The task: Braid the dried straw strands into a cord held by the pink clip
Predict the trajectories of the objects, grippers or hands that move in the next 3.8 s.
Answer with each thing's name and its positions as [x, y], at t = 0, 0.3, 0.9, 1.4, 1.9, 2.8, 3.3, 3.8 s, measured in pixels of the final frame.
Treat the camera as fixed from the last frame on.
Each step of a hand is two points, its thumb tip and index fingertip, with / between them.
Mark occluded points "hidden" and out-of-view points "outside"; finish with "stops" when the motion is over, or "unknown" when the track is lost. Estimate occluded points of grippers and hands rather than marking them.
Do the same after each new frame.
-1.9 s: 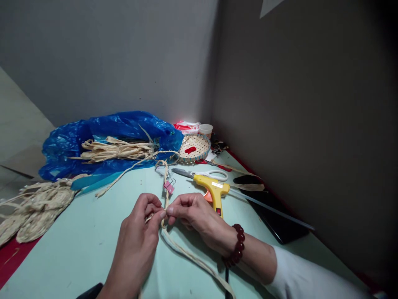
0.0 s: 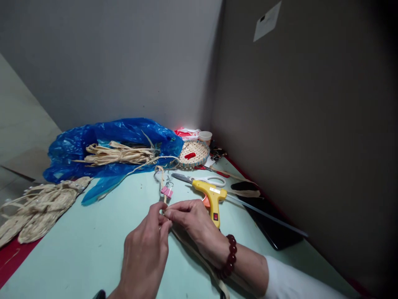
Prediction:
dried straw strands braided into a cord: [165, 211] [172, 214] [174, 221] [174, 216] [175, 220] [170, 219] [169, 220] [166, 220]
left hand: [165, 219]/[166, 209] [174, 222]/[173, 213] [179, 218]/[176, 219] [176, 218]/[173, 212] [180, 213]/[174, 217] [173, 214]/[168, 220] [174, 217]/[171, 219] [171, 218]/[165, 214]
right hand: [167, 215]/[163, 220] [173, 213]/[171, 219] [174, 212]/[172, 222] [176, 211]/[180, 223] [179, 215]/[179, 227] [172, 239]/[171, 242] [167, 218]/[168, 228] [173, 217]/[170, 232]

